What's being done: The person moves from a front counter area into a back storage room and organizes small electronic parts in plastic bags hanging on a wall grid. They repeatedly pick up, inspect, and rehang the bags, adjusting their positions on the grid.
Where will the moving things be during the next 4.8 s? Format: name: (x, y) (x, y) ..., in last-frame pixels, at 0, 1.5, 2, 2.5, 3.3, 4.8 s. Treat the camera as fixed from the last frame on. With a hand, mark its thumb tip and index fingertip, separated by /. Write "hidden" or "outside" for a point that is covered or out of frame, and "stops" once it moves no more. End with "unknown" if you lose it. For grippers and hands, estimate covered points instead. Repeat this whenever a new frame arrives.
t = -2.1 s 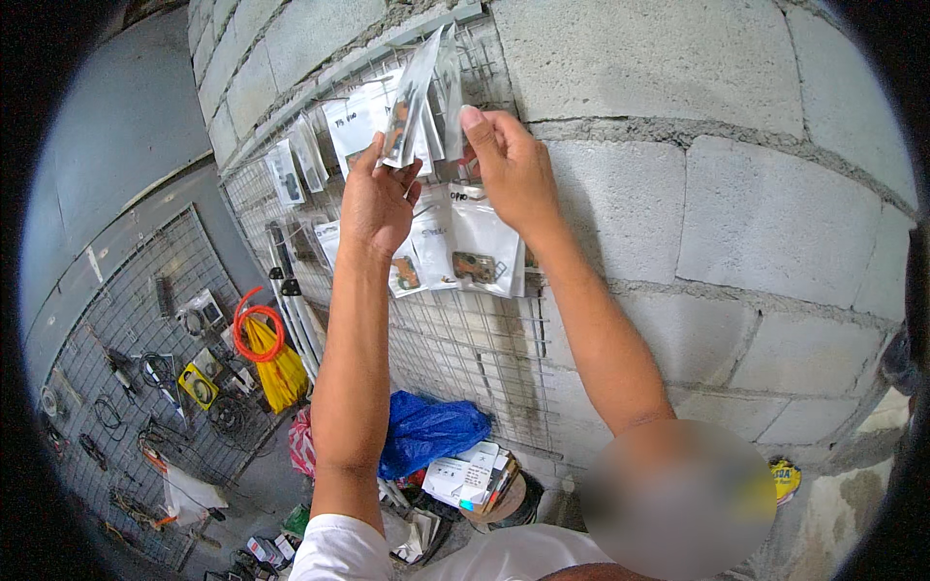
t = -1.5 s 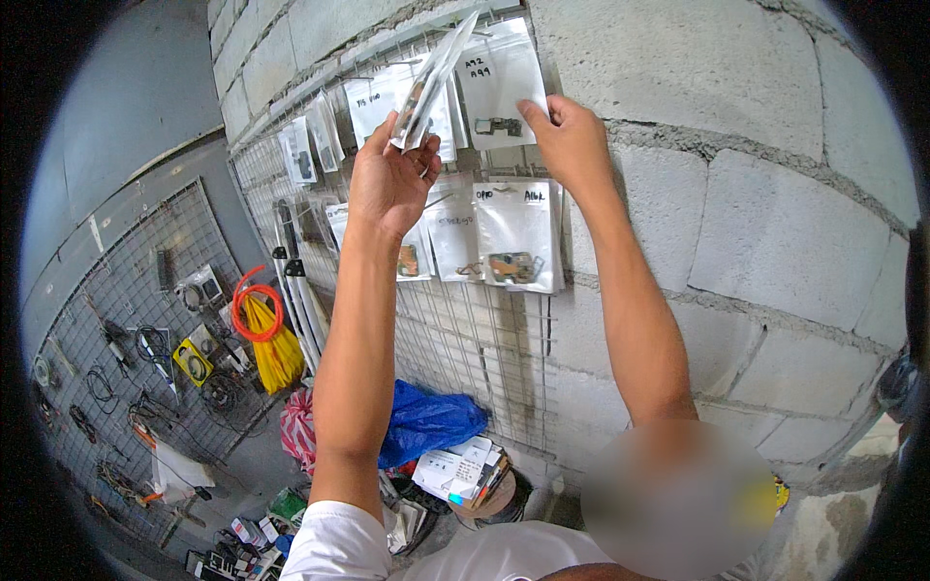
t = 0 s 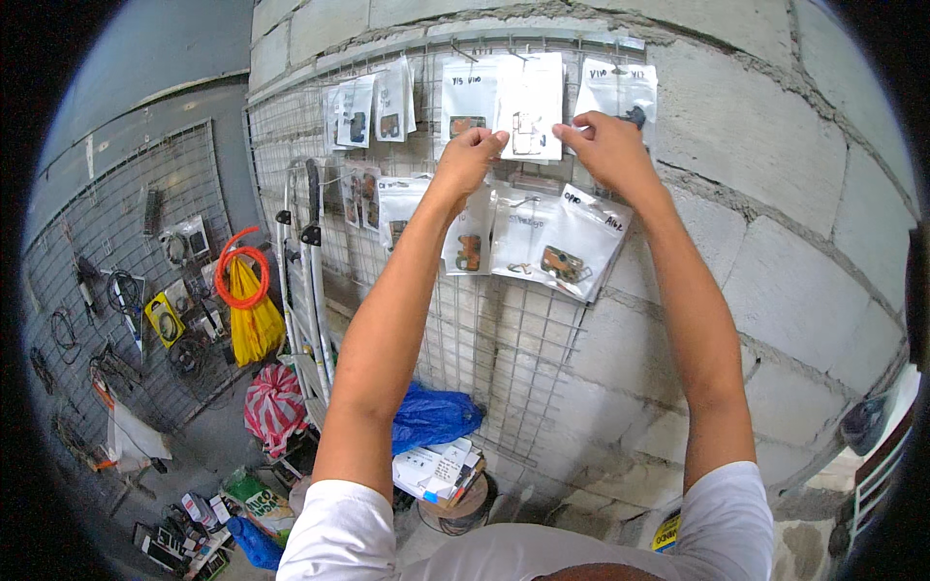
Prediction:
bag with black and copper board: (529, 106) (541, 68) (618, 55) (637, 68) (635, 140) (540, 395)
Y20i circuit board bags: hidden (532, 125) (515, 94) (403, 86) (347, 152) (438, 257)
left hand: (507, 134)/(505, 150) (517, 106)/(517, 112) (497, 73)/(500, 79) (410, 85)/(429, 83) (376, 156)/(393, 143) (433, 294)/(445, 285)
right hand: (561, 131)/(578, 132) (582, 51)/(570, 64) (670, 51)/(651, 56) (685, 75)/(669, 75) (643, 146)/(637, 116) (483, 306)/(464, 309)

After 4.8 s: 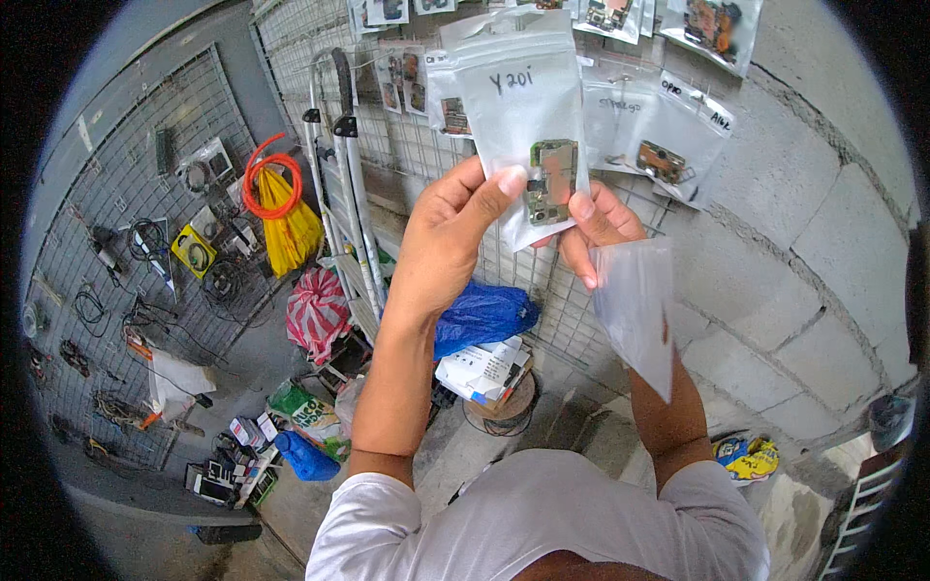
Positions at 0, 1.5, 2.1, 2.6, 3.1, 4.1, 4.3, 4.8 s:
bag with black and copper board: (639, 312) (632, 246) outside outside outside outside outside outside
Y20i circuit board bags: (523, 131) (485, 151) (429, 161) (421, 161) (517, 28) outside outside (584, 3)
left hand: (520, 178)/(530, 168) (496, 160)/(425, 114) (431, 169)/(389, 121) (421, 173)/(384, 119) (509, 17)/outside outside outside outside
right hand: (577, 196)/(550, 198) (601, 212)/(588, 230) outside outside outside (619, 23)/outside stops

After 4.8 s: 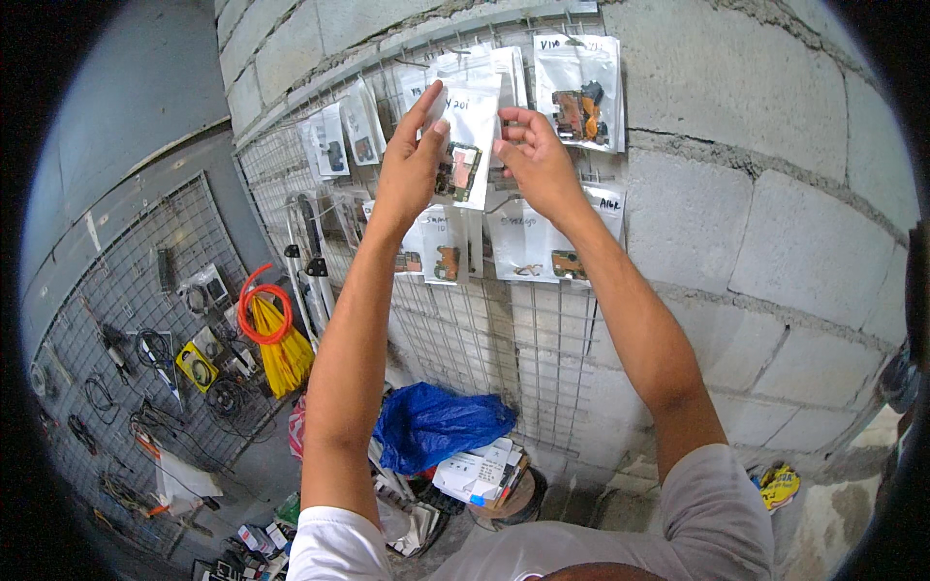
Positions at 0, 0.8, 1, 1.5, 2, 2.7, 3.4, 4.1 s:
Y20i circuit board bags: (465, 142) (462, 127) (457, 109) (459, 111) (461, 113) (445, 112) (443, 110) (435, 110)
Vivo bag with red-outlined label: (510, 76) (510, 76) (510, 76) (510, 76) (510, 76) (510, 76) (470, 106) (453, 104)
left hand: (445, 123)/(438, 88) (439, 106)/(434, 79) (437, 96)/(428, 64) unknown
right hand: (496, 146)/(503, 117) (496, 152)/(502, 125) (496, 152)/(502, 125) (496, 153)/(502, 126) (495, 153)/(501, 127) (475, 153)/(480, 131) (474, 134)/(482, 130) (502, 135)/(511, 113)

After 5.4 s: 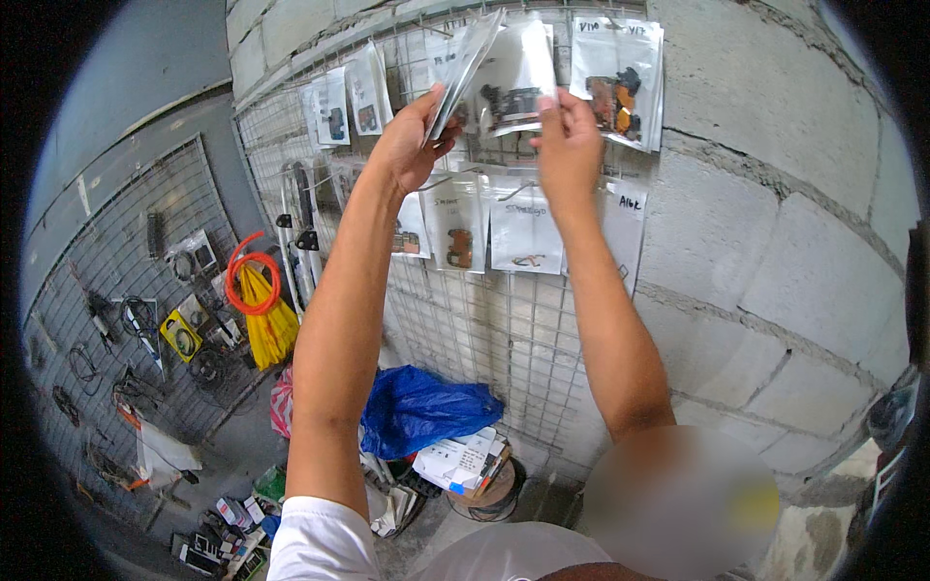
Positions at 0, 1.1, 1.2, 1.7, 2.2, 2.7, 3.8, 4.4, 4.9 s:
Y20i circuit board bags: (459, 80) (453, 75) (449, 77) (452, 77) (451, 80) (427, 71) (452, 77) (352, 75) (450, 69)
bag with blue circuit board: hidden (523, 76) (518, 80) (520, 80) (497, 77) (457, 78) (499, 84) (469, 124) (609, 251)
bag with dark phone part: (514, 78) (474, 78) (466, 82) hidden hidden hidden hidden hidden hidden
left hand: (435, 84)/(453, 103) (431, 90)/(453, 98) (432, 100)/(450, 99) (430, 96)/(447, 96) (431, 89)/(454, 102) (417, 96)/(445, 93) (459, 17)/(467, 34) (333, 14)/(355, 21) (451, 15)/(453, 28)
right hand: (540, 102)/(544, 96) (547, 96)/(549, 98) (548, 96)/(545, 98) (561, 102)/(552, 97) (504, 110)/(514, 93) (427, 140)/(451, 92) (499, 46)/(497, 48) (464, 63)/(466, 69) (630, 198)/(612, 192)

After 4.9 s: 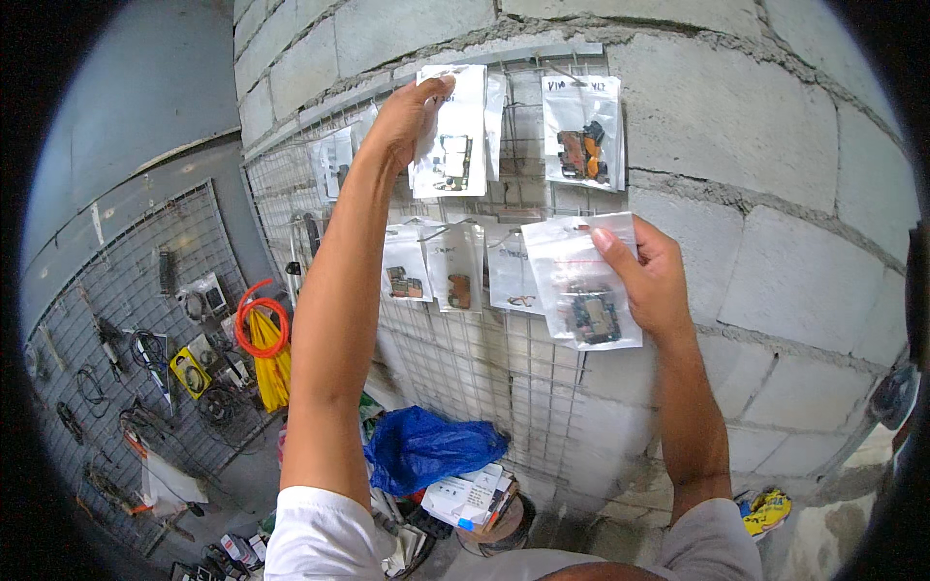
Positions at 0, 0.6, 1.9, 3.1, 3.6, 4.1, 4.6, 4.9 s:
Y20i circuit board bags: (449, 132) (464, 143) (466, 143) hidden (502, 160) stops
bag with blue circuit board: (587, 282) (626, 311) (623, 325) (478, 335) (404, 397) (366, 423) (322, 455) (345, 478)
left hand: (447, 81)/(450, 91) (458, 87)/(463, 99) (465, 90)/(466, 109) (475, 388)/(473, 377) (393, 444)/(396, 437) (348, 476)/(361, 465) (304, 481)/(317, 466) (319, 498)/(313, 479)
right hand: (601, 236)/(588, 232) (642, 269)/(632, 268) (638, 283)/(627, 282) (514, 283)/(493, 268) (428, 401)/(414, 390) (395, 427)/(383, 420) (337, 425)/(336, 411) (351, 456)/(355, 451)

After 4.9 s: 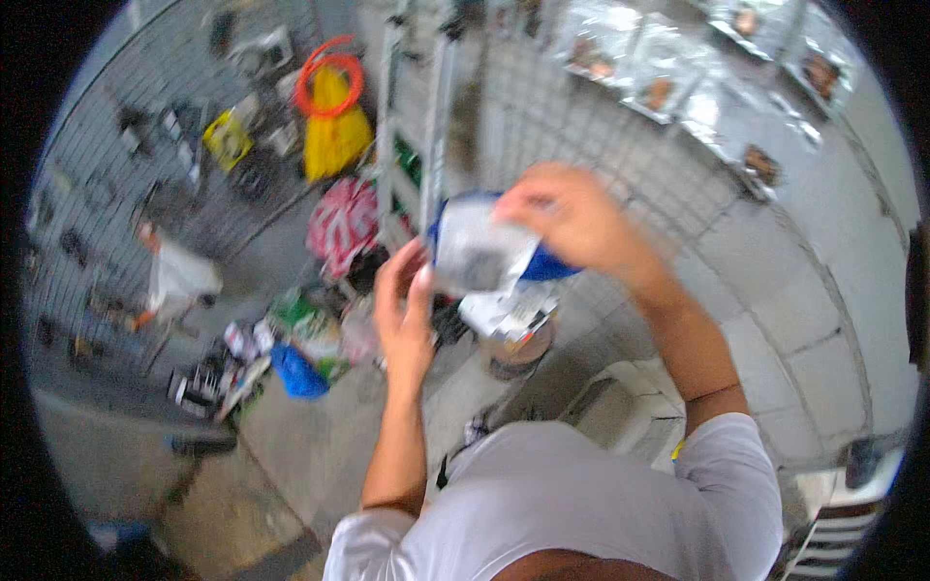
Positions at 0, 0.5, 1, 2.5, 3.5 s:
bag with blue circuit board: (481, 247) (511, 304) (509, 329) (489, 328) (474, 251)
left hand: (425, 273)/(415, 245) (473, 302)/(474, 300) (510, 336)/(502, 338) (475, 345)/(475, 340) (452, 286)/(455, 273)
right hand: (506, 217)/(506, 212) (513, 277)/(533, 255) (524, 317)/(520, 331) (496, 334)/(507, 342) (499, 220)/(487, 240)

